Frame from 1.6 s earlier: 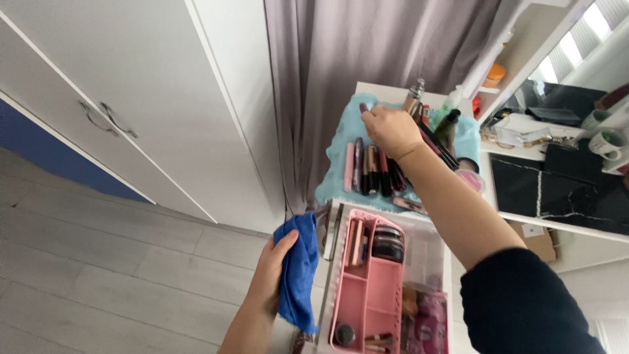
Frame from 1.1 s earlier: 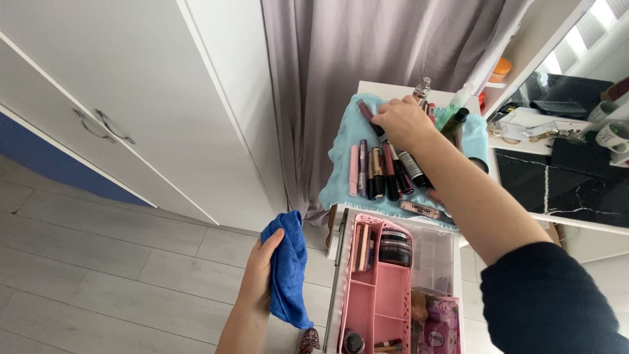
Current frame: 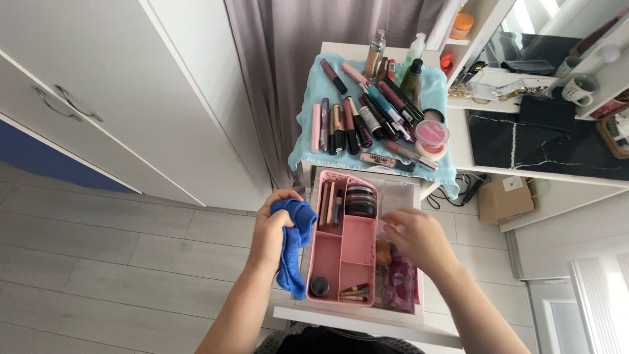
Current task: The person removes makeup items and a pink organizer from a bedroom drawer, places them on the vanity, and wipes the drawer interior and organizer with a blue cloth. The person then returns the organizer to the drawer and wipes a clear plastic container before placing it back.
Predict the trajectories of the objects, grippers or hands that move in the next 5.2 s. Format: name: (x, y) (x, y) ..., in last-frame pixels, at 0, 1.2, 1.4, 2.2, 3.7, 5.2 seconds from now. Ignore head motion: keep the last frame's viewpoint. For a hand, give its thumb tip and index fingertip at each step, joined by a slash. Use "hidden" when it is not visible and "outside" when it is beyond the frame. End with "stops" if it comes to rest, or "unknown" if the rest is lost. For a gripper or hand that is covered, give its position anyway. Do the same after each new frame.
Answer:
blue cloth: (294, 241) (299, 247) (298, 247) (312, 241) (315, 239) (304, 246)
stack of round compacts with bronze top: (361, 206) (357, 206) (357, 207) (357, 204) (440, 83) (437, 93)
left hand: (298, 221)/(304, 198) (339, 208)/(326, 203) (339, 209)/(327, 205) (336, 203)/(327, 203) (335, 203)/(327, 205) (326, 207)/(317, 208)
right hand: (383, 228)/(383, 221) (364, 222)/(367, 208) (363, 221)/(370, 210) (361, 217)/(364, 191) (449, 79)/(451, 95) (359, 212)/(361, 198)

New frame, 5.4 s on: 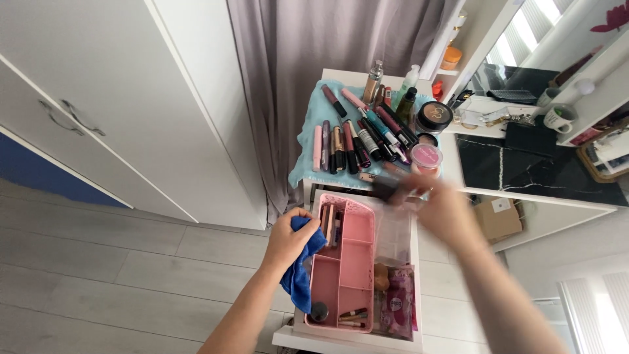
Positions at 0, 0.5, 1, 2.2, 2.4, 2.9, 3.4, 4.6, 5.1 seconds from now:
round compact with black lid: (391, 189) (443, 110) stops
clear plastic container: (393, 234) (393, 234) (393, 234) (395, 235) (396, 239) (453, 158) (444, 142) (434, 144) (432, 144)
right hand: (403, 208)/(401, 187) (455, 107)/(460, 116) (437, 169)/(438, 173) (405, 261)/(404, 258) (410, 267)/(410, 265) (462, 181)/(465, 178) (453, 161)/(453, 158) (433, 155)/(433, 146) (440, 166)/(443, 153)

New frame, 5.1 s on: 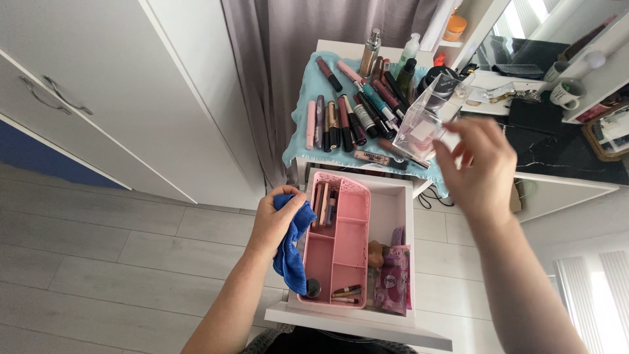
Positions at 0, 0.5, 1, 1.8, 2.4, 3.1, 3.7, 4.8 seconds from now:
blue cloth: (292, 242) (293, 243) (289, 246) (259, 166) (293, 111) (289, 111) (263, 189) (334, 252)
pink makeup palette: (324, 203) (325, 200) (328, 207) (281, 102) (314, 75) (324, 76) stops
beige eyeshadow palette: (317, 202) (317, 202) (317, 202) (317, 202) (317, 202) (317, 202) (324, 206) (336, 181)
left hand: (315, 197)/(309, 199) (312, 197)/(306, 200) (307, 200)/(304, 200) (282, 112)/(271, 115) (308, 79)/(302, 84) (307, 78)/(294, 76) (291, 133)/(293, 136) (323, 178)/(328, 189)
right hand: (440, 140)/(443, 126) (329, 213)/(322, 212) (334, 211)/(330, 212) (348, 189)/(348, 173) (378, 225)/(374, 213) (384, 223)/(378, 216) (321, 215)/(333, 221) (343, 241)/(340, 220)

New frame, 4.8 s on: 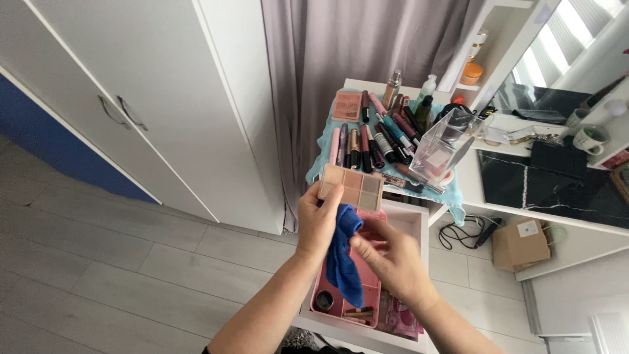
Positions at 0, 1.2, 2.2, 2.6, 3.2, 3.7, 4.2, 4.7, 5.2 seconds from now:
blue cloth: (344, 254) (405, 251) (336, 208) (310, 209) (304, 212) (303, 205) (307, 201) (326, 207) (323, 212)
beige eyeshadow palette: (351, 188) (348, 108) (343, 101) stops
purple bottle with clear cap: (324, 300) (324, 300) (324, 300) (324, 300) (342, 246) (362, 86) (356, 88) (345, 83) (345, 83)
blue and white lip balm: (345, 232) (345, 232) (345, 232) (345, 232) (345, 232) (345, 232) (345, 232) (345, 232) (355, 199)
left hand: (339, 185)/(343, 196) (344, 95)/(339, 99) (353, 191)/(350, 177) (329, 198)/(315, 181) (319, 200)/(306, 186) (319, 198)/(305, 183) (318, 196)/(310, 179) (333, 218)/(341, 185) (329, 221)/(336, 190)
right hand: (353, 241)/(352, 227) (410, 240)/(410, 237) (327, 219)/(343, 202) (337, 305)/(328, 293) (348, 259)/(345, 240) (362, 91)/(374, 86) (358, 93)/(380, 77) (357, 240)/(349, 233) (346, 236)/(345, 233)

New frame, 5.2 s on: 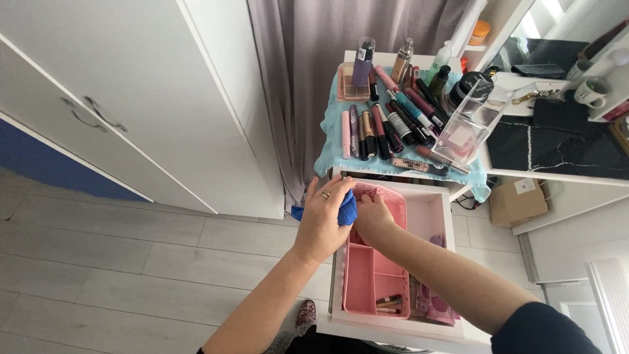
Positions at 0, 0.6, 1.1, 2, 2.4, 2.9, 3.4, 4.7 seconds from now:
blue cloth: (343, 207) (339, 209) (334, 207) (342, 213) (343, 216) (344, 216) (343, 216) (344, 233)
blue and white lip balm: (375, 186) (387, 139) (389, 112) (386, 118) stops
bunch of pink floral sachets: (436, 301) (436, 301) (436, 301) (436, 301) (436, 293) (445, 284) (454, 215) (369, 188)
left hand: (350, 216)/(355, 183) (347, 219)/(351, 184) (345, 218)/(345, 184) (349, 222)/(355, 189) (349, 225)/(354, 192) (349, 224)/(354, 193) (351, 223)/(353, 195) (362, 189)/(346, 203)
right hand: (361, 224)/(359, 221) (395, 138)/(394, 136) (390, 133)/(392, 119) (421, 281)/(420, 253) (420, 272)/(417, 254) (424, 266)/(424, 241) (461, 186)/(456, 188) (380, 188)/(377, 194)

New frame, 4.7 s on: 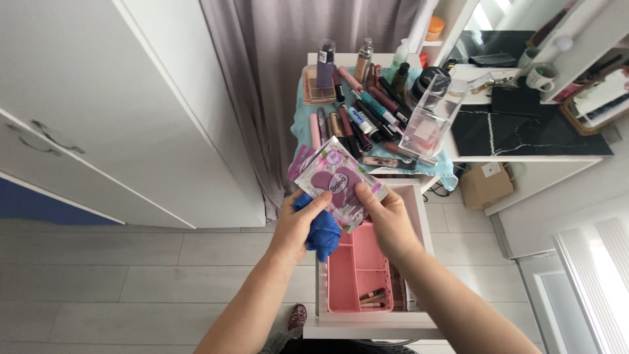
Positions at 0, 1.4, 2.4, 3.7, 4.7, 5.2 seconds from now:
blue cloth: (321, 230) (315, 220) (336, 181) (343, 187) (332, 225) (352, 242)
bunch of pink floral sachets: (337, 183) (377, 142) (434, 17) (403, 59) stops
purple and white face mask sachet: (411, 295) (411, 295) (411, 295) (411, 295) (412, 273) (406, 220)
left hand: (336, 186)/(322, 200) (332, 202)/(325, 171) (343, 159)/(335, 150) (345, 165)/(338, 159) (346, 203)/(337, 190) (384, 222)/(374, 206)
right hand: (354, 183)/(352, 190) (395, 158)/(400, 139) (443, 29)/(437, 16) (437, 32)/(435, 28) (409, 251)/(406, 258) (389, 199)/(380, 202)

